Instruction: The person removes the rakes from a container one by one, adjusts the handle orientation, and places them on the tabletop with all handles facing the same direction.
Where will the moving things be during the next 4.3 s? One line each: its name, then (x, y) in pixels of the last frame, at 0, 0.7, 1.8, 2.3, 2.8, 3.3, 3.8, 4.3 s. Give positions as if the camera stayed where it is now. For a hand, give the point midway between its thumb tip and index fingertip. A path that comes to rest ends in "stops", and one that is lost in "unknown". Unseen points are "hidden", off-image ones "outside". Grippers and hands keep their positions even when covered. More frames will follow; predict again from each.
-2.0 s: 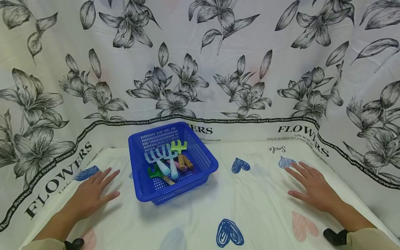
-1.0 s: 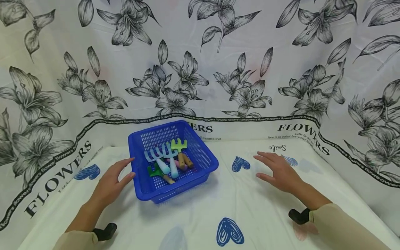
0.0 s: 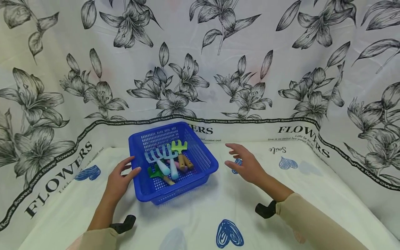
right hand: (222, 154) (198, 150) (175, 151) (170, 162) (168, 166) (171, 159) (175, 154) (179, 154)

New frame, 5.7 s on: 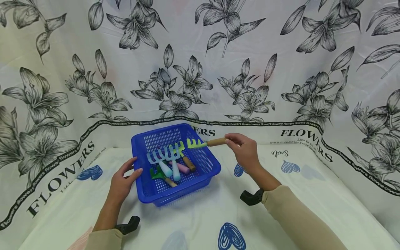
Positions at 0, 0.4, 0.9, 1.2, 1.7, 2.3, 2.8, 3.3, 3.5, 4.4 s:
light green rake with wooden handle: (207, 143) (215, 141) (224, 144) (227, 148) (227, 153) (224, 155) stops
right hand: (221, 139) (229, 138) (237, 142) (238, 147) (235, 155) (231, 165) (229, 168) (229, 165) (228, 160) (207, 149)

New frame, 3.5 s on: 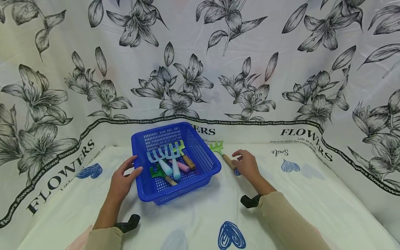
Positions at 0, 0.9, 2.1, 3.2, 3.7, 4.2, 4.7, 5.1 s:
light blue plastic rake: (161, 161) (161, 161) (161, 161) (161, 161) (162, 161) (166, 158) (169, 157) (173, 156)
right hand: (228, 159) (208, 148) (180, 152) (158, 166) (157, 168) (168, 157) (176, 152) (182, 150)

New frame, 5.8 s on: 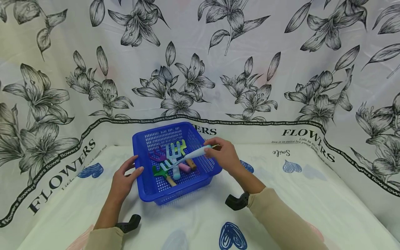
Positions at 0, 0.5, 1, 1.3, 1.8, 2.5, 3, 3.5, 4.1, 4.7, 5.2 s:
light blue plastic rake: (186, 157) (199, 149) (215, 142) (222, 140) (233, 142) (245, 150) (246, 150) (245, 151) stops
right hand: (201, 147) (217, 143) (234, 138) (240, 139) (249, 143) (257, 152) (259, 155) (257, 159) (255, 165) (255, 160) (245, 155)

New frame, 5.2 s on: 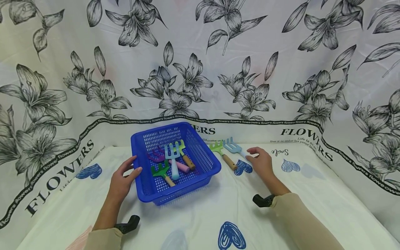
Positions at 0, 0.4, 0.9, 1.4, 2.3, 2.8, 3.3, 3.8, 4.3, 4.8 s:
light blue plastic rake: (173, 161) (173, 161) (173, 161) (173, 161) (173, 161) (173, 161) (173, 161) (173, 160) (175, 158) (181, 153)
right hand: (244, 154) (232, 151) (218, 147) (206, 148) (181, 156) (170, 165) (167, 174) (166, 177) (168, 167) (180, 154)

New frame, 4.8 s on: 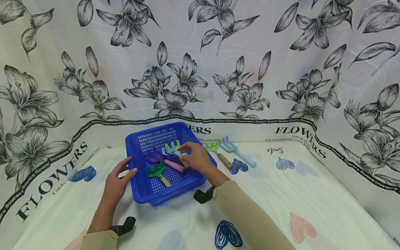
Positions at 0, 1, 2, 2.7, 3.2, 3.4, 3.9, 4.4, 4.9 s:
light blue plastic rake: (176, 153) (186, 149) (214, 136) (241, 141) (251, 145) (254, 145) (258, 147) (256, 150) (255, 152)
right hand: (176, 154) (195, 141) (231, 133) (257, 140) (267, 145) (269, 146) (275, 150) (270, 159) (269, 163)

